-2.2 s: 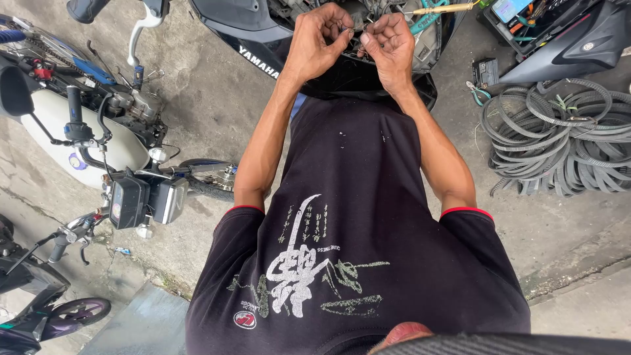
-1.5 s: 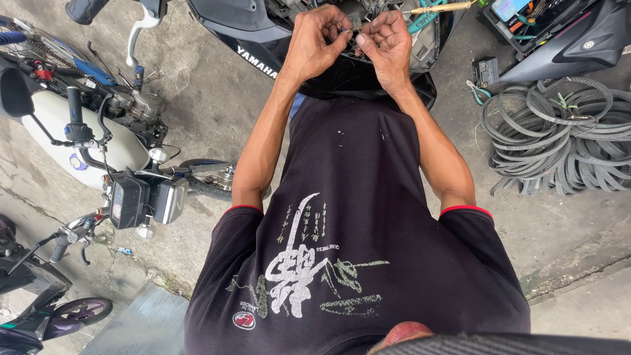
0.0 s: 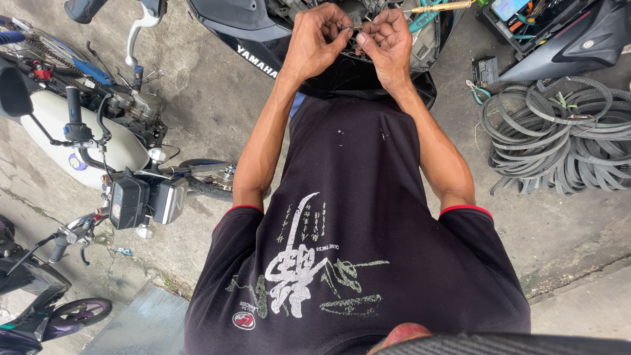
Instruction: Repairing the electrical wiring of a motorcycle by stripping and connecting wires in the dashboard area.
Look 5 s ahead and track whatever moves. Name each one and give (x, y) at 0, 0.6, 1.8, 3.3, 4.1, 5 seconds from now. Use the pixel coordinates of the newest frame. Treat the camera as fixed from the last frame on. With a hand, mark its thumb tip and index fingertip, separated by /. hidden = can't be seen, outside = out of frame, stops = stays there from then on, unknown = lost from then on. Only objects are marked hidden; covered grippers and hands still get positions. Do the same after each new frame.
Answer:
left hand: (349, 30)/(350, 30) (349, 31)/(350, 28) (346, 26)/(345, 17) (345, 24)/(343, 16) (353, 28)/(346, 11) (346, 24)/(352, 15)
right hand: (357, 34)/(376, 24) (357, 34)/(375, 24) (362, 23)/(376, 8) (360, 21)/(370, 10) (363, 21)/(374, 8) (367, 26)/(372, 17)

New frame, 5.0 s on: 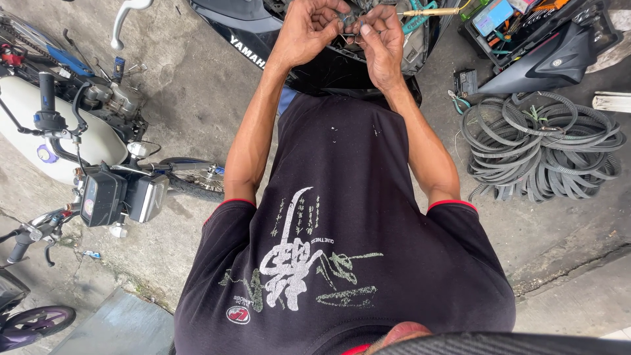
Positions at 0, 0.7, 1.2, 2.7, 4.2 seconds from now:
left hand: (342, 21)/(348, 13) (343, 24)/(337, 10) (343, 26)/(339, 10) (336, 27)/(335, 13) (342, 23)/(341, 21)
right hand: (362, 25)/(367, 17) (353, 28)/(366, 19) (352, 29)/(367, 16) (339, 28)/(348, 8) (344, 28)/(357, 8)

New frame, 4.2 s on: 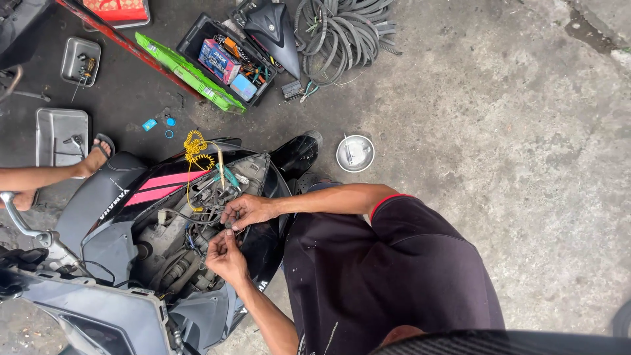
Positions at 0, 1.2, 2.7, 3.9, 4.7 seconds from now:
thin electrical wires with connector: (230, 227) (228, 223) (224, 233) (225, 243) (221, 239)
left hand: (229, 229)/(228, 229) (224, 223)/(228, 228) (224, 234)/(221, 235) (223, 247)/(220, 247) (208, 241)/(208, 241)
right hand: (231, 227)/(219, 218) (227, 221)/(224, 221) (220, 233)/(216, 230) (221, 238)/(219, 234) (225, 232)/(226, 231)

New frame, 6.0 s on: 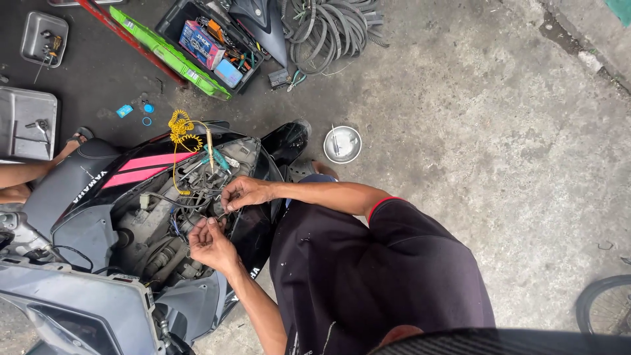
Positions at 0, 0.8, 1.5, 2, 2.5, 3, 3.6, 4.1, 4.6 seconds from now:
thin electrical wires with connector: (220, 215) (222, 211) (222, 209) (229, 196) (226, 199) (226, 202) (229, 203) (227, 197) (234, 210)
left hand: (210, 218)/(205, 220) (223, 213)/(220, 215) (222, 211)/(218, 212) (229, 201)/(224, 198) (224, 202)/(225, 203) (234, 209)/(220, 207) (228, 208)/(227, 204) (227, 205)/(223, 202) (239, 214)/(231, 214)
right hand: (225, 210)/(222, 210) (218, 207)/(213, 205) (222, 208)/(215, 206) (229, 190)/(227, 186) (227, 197)/(220, 193) (224, 197)/(220, 187) (228, 202)/(224, 183) (227, 194)/(217, 176) (231, 204)/(225, 193)

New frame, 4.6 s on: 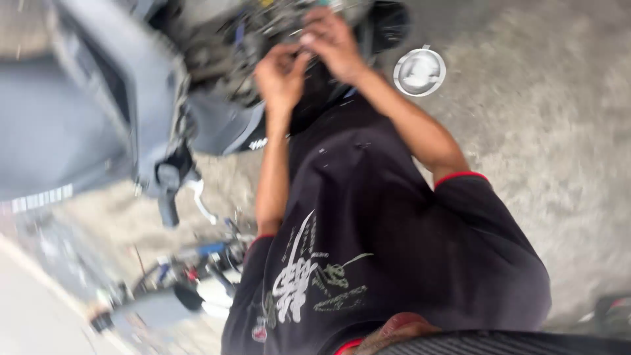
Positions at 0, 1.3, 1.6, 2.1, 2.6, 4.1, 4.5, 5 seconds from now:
thin electrical wires with connector: (304, 45) (300, 24) (300, 24) (301, 20) (300, 18) (300, 19) (310, 13) (298, 14)
left hand: (307, 55)/(299, 48) (296, 29)/(295, 32) (299, 31)/(298, 34) (297, 28)/(296, 31) (296, 24)/(294, 29) (300, 27)/(297, 32) (308, 20)/(296, 6) (290, 16)/(289, 22)
right hand: (305, 36)/(306, 16) (301, 17)/outside (300, 18)/outside (299, 15)/outside (299, 14)/outside (296, 17)/outside outside outside

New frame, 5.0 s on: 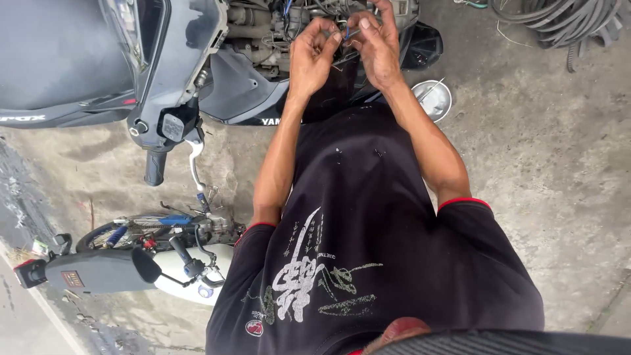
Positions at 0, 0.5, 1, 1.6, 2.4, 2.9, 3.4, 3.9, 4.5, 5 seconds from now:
thin electrical wires with connector: (346, 34) (343, 34) (342, 35) (341, 38) (338, 39) (338, 40) (337, 41) (342, 30) (332, 42) (334, 37)
left hand: (339, 33)/(336, 38) (337, 31)/(336, 35) (333, 32)/(331, 34) (336, 32)/(332, 35) (337, 38)/(335, 42) (336, 43)/(335, 46) (334, 44)/(335, 46) (344, 32)/(340, 35) (333, 43)/(330, 43) (312, 37)/(311, 37)
right hand: (361, 22)/(367, 3) (345, 46)/(350, 37) (351, 39)/(354, 38) (348, 43)/(348, 40) (340, 33)/(338, 34) (340, 34)/(340, 36) (338, 37)/(339, 36) (341, 29)/(342, 20) (331, 40)/(332, 28) (354, 39)/(354, 33)

